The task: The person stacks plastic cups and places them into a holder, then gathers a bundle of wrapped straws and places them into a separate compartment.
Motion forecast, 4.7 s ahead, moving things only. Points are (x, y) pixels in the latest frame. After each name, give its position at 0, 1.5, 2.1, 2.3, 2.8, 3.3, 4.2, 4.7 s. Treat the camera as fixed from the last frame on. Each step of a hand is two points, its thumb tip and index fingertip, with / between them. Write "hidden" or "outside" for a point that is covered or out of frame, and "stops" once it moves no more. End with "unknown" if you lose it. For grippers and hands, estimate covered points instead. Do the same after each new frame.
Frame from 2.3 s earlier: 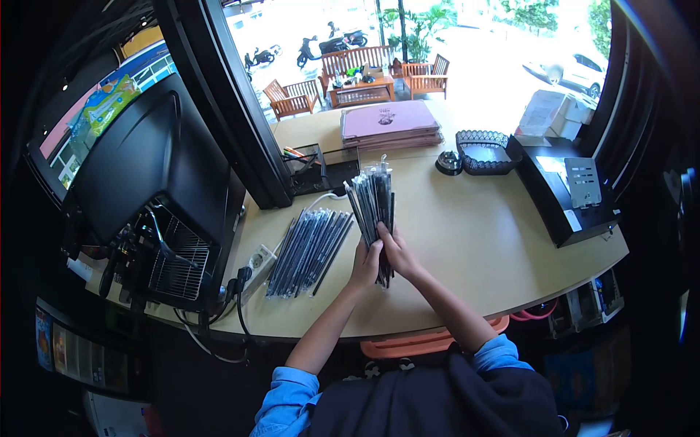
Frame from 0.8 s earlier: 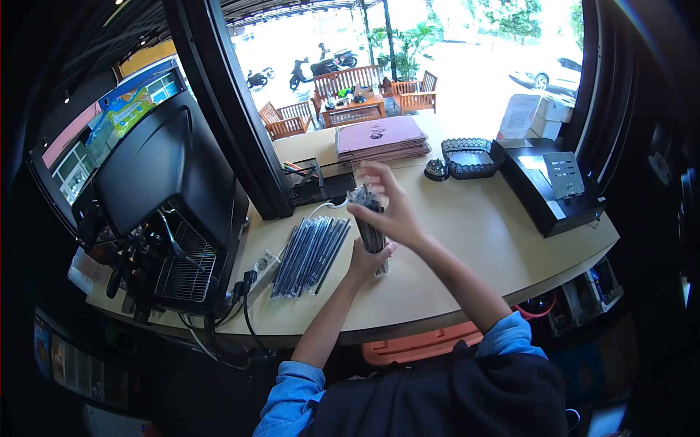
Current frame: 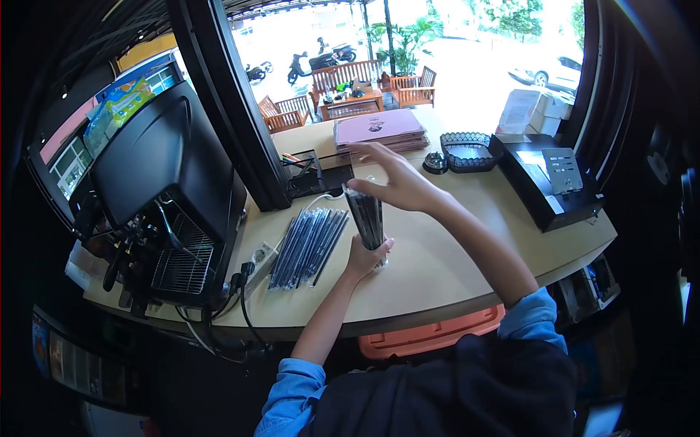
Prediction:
bundle of wrapped black straws: (369, 222) outside outside (121, 424) (101, 367) (91, 296) (106, 158) (147, 151)
left hand: (391, 241)/(388, 246) outside outside (128, 436)/(132, 433) (108, 379)/(109, 378) (94, 309)/(96, 306) (107, 203)/(106, 189) (112, 192)/(111, 182)
right hand: (353, 188)/(353, 143) outside outside (112, 430)/(109, 424) (89, 368)/(89, 364) (81, 295)/(82, 291) (105, 156)/(106, 152) (143, 149)/(145, 144)

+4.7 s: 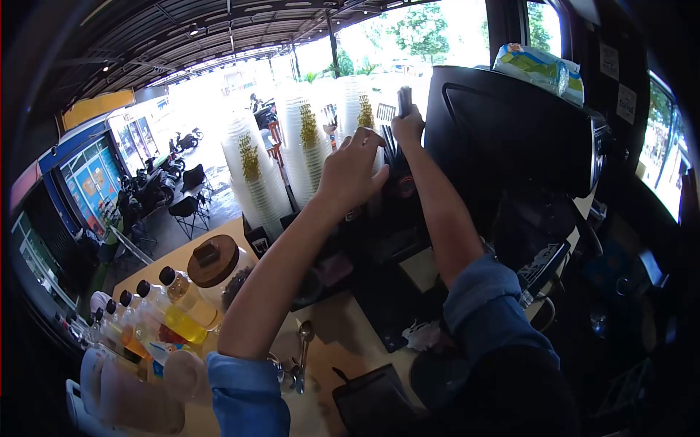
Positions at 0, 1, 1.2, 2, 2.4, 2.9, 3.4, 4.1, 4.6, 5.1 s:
bundle of wrapped black straws: (406, 122) (393, 137) (397, 138) (402, 151) (402, 151) hidden hidden hidden hidden hidden
left hand: (385, 168)/(379, 145) (379, 173)/(373, 150) (378, 177)/(371, 150) (360, 325)/(334, 284) outside outside (525, 424)/(521, 427) (550, 343)/(544, 346) (605, 230)/(600, 229) (565, 201)/(556, 191)
right hand: (394, 117)/(403, 110) (378, 123)/(398, 129) (385, 122)/(404, 126) (353, 270)/(363, 220) outside outside outside (597, 357)/(595, 360) (603, 216)/(602, 215) (566, 195)/(563, 194)

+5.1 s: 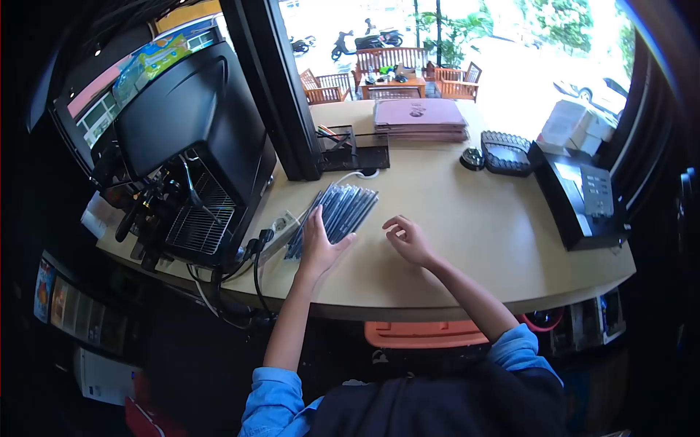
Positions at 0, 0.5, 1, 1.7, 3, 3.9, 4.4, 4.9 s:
bundle of wrapped black straws: (336, 219) (343, 225) (356, 227) (379, 224) (356, 179) (403, 187) (398, 193) (381, 182)
left hand: (353, 236)/(318, 204) (367, 236)/(336, 208) (369, 242)/(323, 202) (393, 227)/(378, 208) (371, 168)/(364, 163) (419, 202)/(415, 203) (416, 199)/(412, 200) (399, 188)/(394, 186)
right hand: (389, 232)/(385, 227) (390, 219)/(388, 215) (393, 217)/(392, 209) (398, 213)/(397, 205) (418, 189)/(395, 197) (429, 135)/(443, 103) (362, 170)/(367, 141) (366, 156)/(359, 121)

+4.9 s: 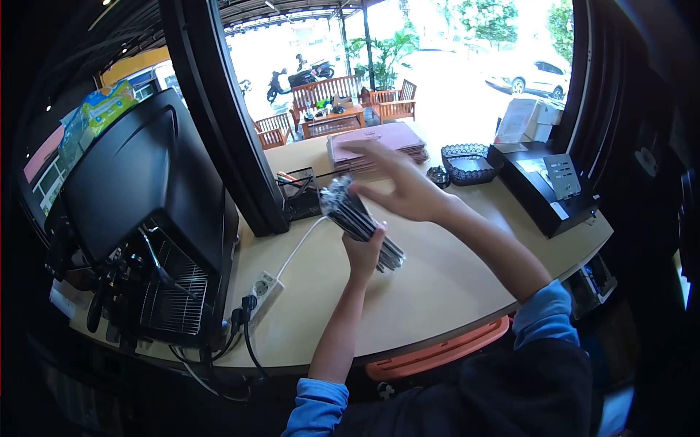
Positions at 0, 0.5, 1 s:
bundle of wrapped black straws: (360, 223) (347, 223) (332, 230)
left hand: (383, 225)/(377, 224) (345, 218)/(354, 204) (343, 215)/(339, 218)
right hand: (356, 202)/(342, 164) (376, 268)/(374, 261) (370, 233)/(360, 244)

